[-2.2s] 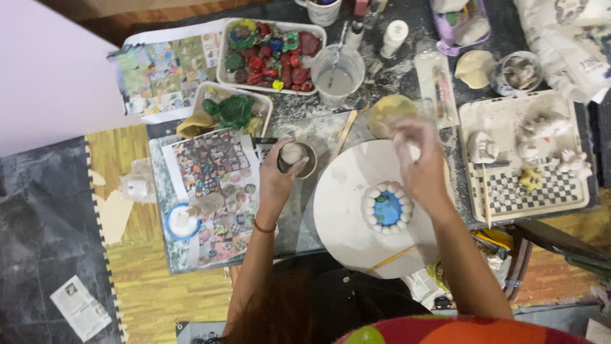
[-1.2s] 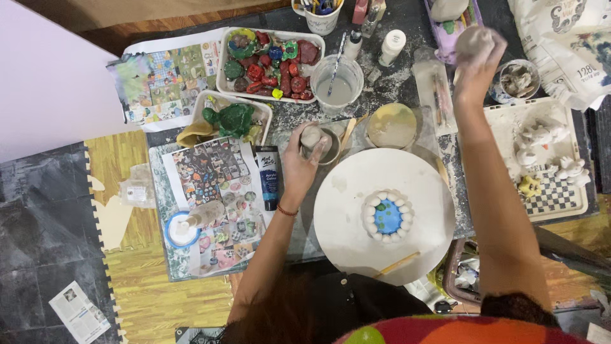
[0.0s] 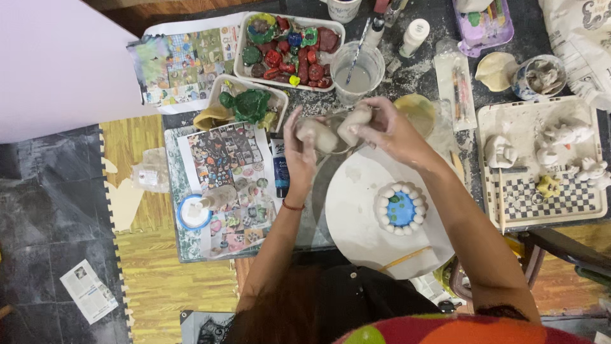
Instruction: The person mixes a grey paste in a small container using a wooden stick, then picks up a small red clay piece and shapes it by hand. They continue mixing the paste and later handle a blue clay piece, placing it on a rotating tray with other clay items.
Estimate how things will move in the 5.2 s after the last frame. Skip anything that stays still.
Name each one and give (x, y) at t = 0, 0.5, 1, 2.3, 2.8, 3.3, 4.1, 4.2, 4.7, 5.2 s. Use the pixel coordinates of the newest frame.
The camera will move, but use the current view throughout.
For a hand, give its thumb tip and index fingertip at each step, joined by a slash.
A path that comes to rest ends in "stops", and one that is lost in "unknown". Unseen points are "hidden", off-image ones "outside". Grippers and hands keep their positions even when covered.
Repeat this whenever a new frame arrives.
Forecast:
purple paint-stained plastic tray: (483, 21) (483, 21) (483, 21) (483, 21) (483, 21) (515, 1) (500, 99) (442, 127) (205, 174) (226, 175)
oblong grey clay lump: (319, 137) (307, 167) (286, 167) hidden hidden (309, 177) stops
rounded grey clay lump: (354, 125) (322, 152) (293, 146) (308, 126) stops
large grey clay lumps: (474, 5) (474, 5) (474, 5) (474, 5) outside outside (539, 70) (497, 98) (306, 140) hidden
bunch of paintbrushes and thin tools: (494, 12) (494, 12) (494, 12) (494, 12) (494, 12) (494, 12) (466, 69) (420, 90) (243, 137) (273, 144)
left hand: (314, 132)/(302, 109) (279, 147)/(311, 127) (276, 150)/(277, 122) (442, 54)/(446, 45) (462, 45)/(452, 30) (469, 26)/(459, 27) (422, 87)/(412, 73) (373, 112)/(368, 97) (221, 175)/(218, 165) (248, 177)/(243, 169)
right hand: (353, 132)/(358, 105) (324, 156)/(326, 134) (327, 161)/(324, 115) (458, 22)/outside (452, 19)/outside outside (593, 61)/(551, 25) (539, 101)/(505, 61) (293, 163)/(294, 122) (297, 139)/(293, 120)

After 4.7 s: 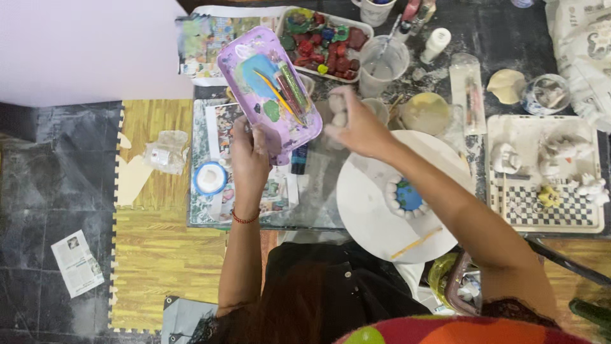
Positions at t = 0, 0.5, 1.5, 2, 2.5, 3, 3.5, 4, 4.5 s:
purple paint-stained plastic tray: (269, 92) (287, 101) (328, 71) (337, 33) (338, 30) (354, 21) (451, 43) outside outside
large grey clay lumps: (338, 113) hidden hidden (340, 136) stops
bunch of paintbrushes and thin tools: (286, 94) (313, 111) (418, 13) outside outside stops
left hand: (259, 126)/(258, 118) (281, 136)/(277, 130) (317, 111)/(312, 96) (325, 77)/(318, 68) (326, 76)/(317, 67) (332, 83)/(329, 70) (381, 118)/(384, 106) (443, 171)/(455, 159) (468, 177)/(478, 164)
right hand: (325, 127)/(333, 91) (332, 109)/(331, 90) (402, 6)/(401, 9) unknown

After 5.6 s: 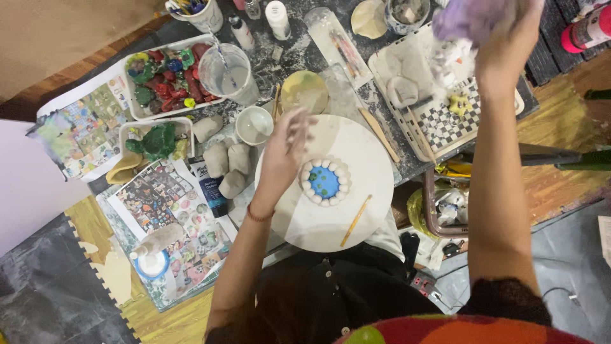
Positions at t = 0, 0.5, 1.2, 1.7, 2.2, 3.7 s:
purple paint-stained plastic tray: hidden outside outside (475, 35) (382, 94) (405, 138)
left hand: (308, 125)/(309, 106) (364, 36)/(366, 8) (366, 19)/(361, 8) (375, 100)/(380, 83) (315, 149)/(319, 130) (334, 206)/(337, 180)

